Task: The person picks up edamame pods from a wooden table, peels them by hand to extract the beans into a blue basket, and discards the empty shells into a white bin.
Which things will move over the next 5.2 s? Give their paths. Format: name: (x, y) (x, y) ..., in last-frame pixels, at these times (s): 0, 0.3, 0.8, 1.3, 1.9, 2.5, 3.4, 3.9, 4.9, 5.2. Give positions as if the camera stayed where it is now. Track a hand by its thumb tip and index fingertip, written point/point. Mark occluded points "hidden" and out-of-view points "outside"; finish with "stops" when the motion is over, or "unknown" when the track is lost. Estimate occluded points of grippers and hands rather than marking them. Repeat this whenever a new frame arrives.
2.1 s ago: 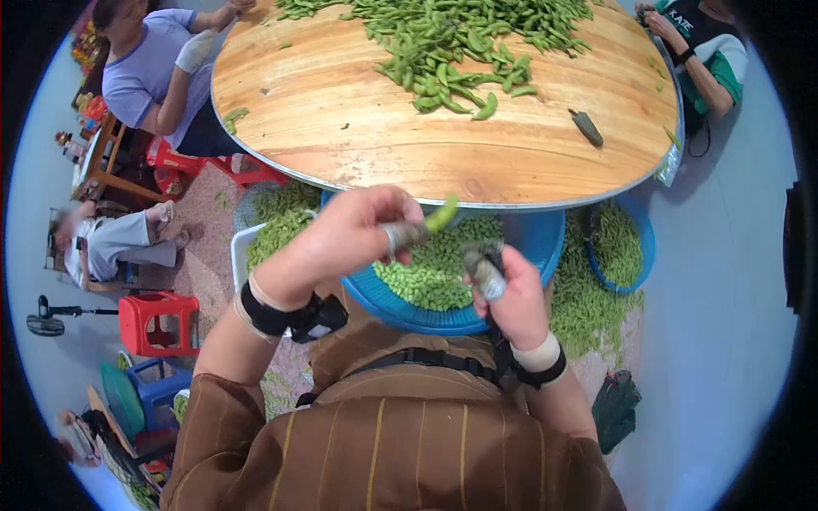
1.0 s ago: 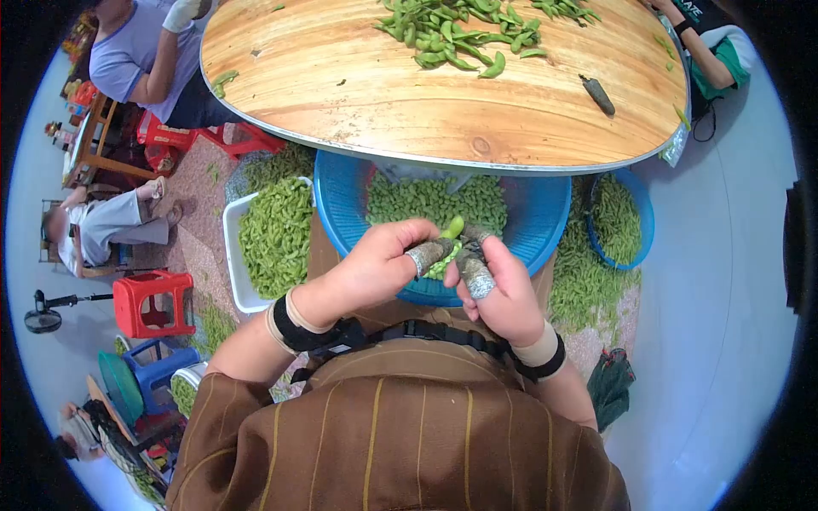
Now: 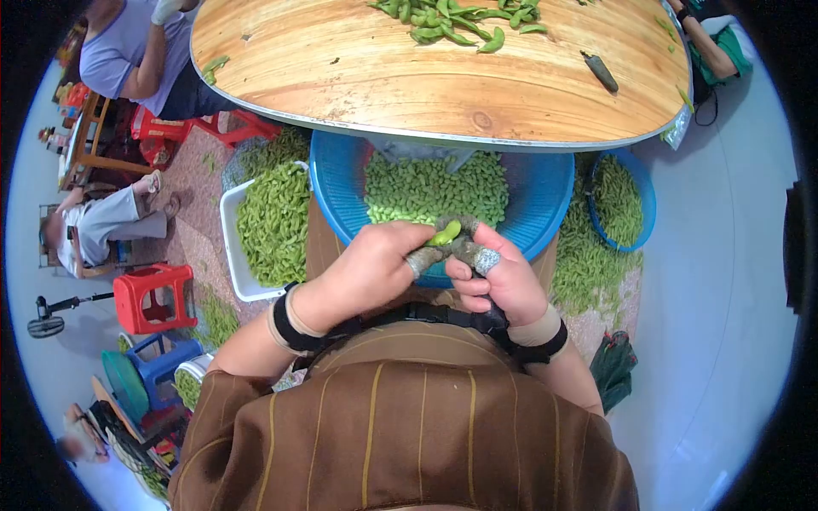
green edamame pod: (445, 234) (438, 229) (436, 281) (433, 245) (440, 217) (436, 204) (450, 239) (440, 254) (418, 183) (352, 50)
left hand: (429, 253)/(431, 239) (427, 251)/(440, 251) (418, 289)/(435, 289) (419, 267)/(425, 266) (424, 230)/(434, 213) (426, 222)/(440, 214) (436, 231)/(445, 258) (434, 262)/(434, 255) (390, 207)/(411, 178) (347, 73)/(359, 46)
right hand: (463, 249)/(447, 234) (462, 246)/(454, 234) (446, 277)/(448, 265) (446, 260)/(460, 233) (464, 231)/(461, 229) (474, 244)/(461, 214) (466, 241)/(453, 220) (447, 237)/(447, 243) (467, 239)/(469, 226) (463, 252)/(463, 241)

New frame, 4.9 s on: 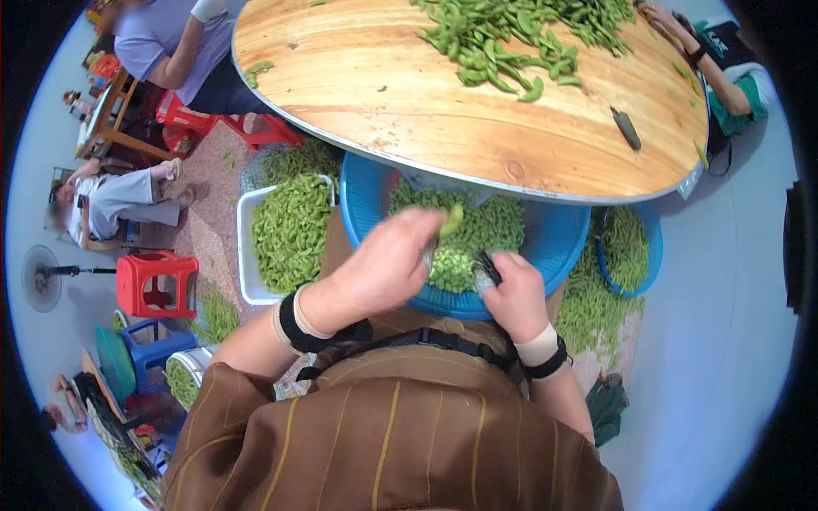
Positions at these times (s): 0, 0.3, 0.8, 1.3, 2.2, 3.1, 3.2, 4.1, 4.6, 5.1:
green edamame pod: (451, 221) (403, 82) hidden hidden hidden hidden hidden hidden hidden hidden
curved green edamame pod: (533, 91) (533, 91) (533, 91) (556, 97) (483, 258) (460, 272) (463, 271) (450, 279) (451, 287) (453, 296)
left hand: (421, 240)/(445, 215) (396, 105)/(409, 79) (348, 135)/(362, 118) (536, 104)/(534, 97) (457, 275)/(468, 263) (447, 271)/(459, 283) (449, 276)/(460, 280) (442, 280)/(439, 287) (446, 322)/(455, 333) (430, 311)/(439, 314)
right hand: (486, 276)/(489, 265) (480, 288)/(482, 277) (484, 288)/(485, 278) (495, 294)/(500, 288) (494, 294)/(488, 257) (480, 295)/(466, 270) (475, 291)/(467, 270) (474, 285)/(478, 268) (469, 317)/(469, 315) (454, 313)/(474, 293)

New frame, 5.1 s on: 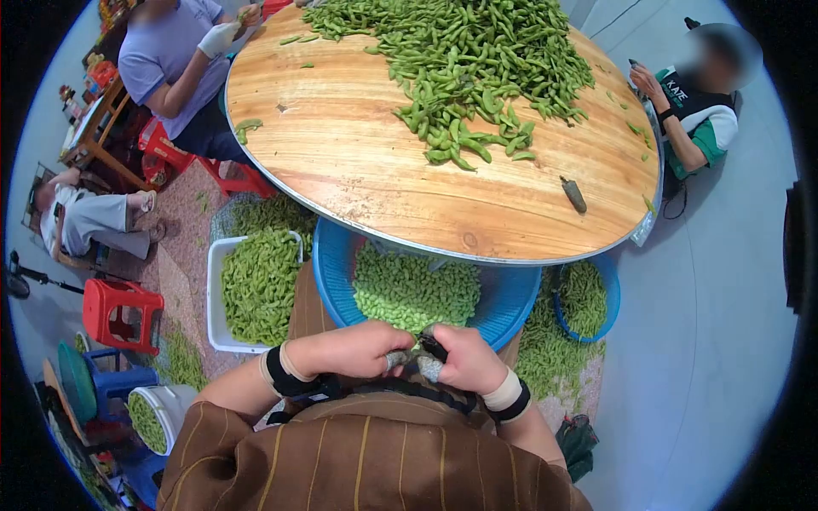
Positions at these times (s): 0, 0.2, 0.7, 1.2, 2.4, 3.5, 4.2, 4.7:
plump green edamame pod: (477, 149) (477, 149) (477, 149) hidden (438, 334) (426, 328) (436, 298) hidden
left hand: (395, 361)/(403, 364) (395, 360)/(405, 359) (387, 256)/(390, 245) (472, 159)/(485, 149) (418, 339)/(426, 335) (418, 334)/(428, 338) (416, 302)/(430, 293) (373, 307)/(392, 290)
right hand: (416, 363)/(434, 346) (419, 353)/(433, 340) (436, 336)/(449, 332) (453, 344)/(463, 339) (455, 343)/(439, 325) (441, 329)/(436, 328) (455, 309)/(462, 306) (459, 317)/(463, 316)

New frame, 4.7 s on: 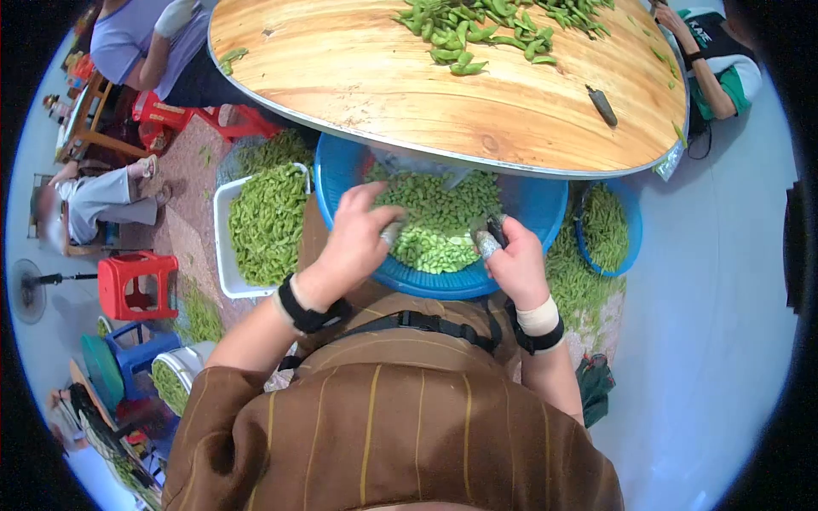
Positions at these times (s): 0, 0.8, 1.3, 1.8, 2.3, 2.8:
left hand: (383, 229)/(402, 208) (303, 362)/(307, 360) (294, 350)/(308, 350) (288, 367)/(294, 365) (292, 364)/(300, 364) (298, 359)/(300, 355)
right hand: (481, 236)/(485, 236) (571, 252)/(572, 235) (538, 250)/(537, 234) (476, 253)/(479, 246) (472, 257)/(474, 249) (463, 255)/(459, 251)

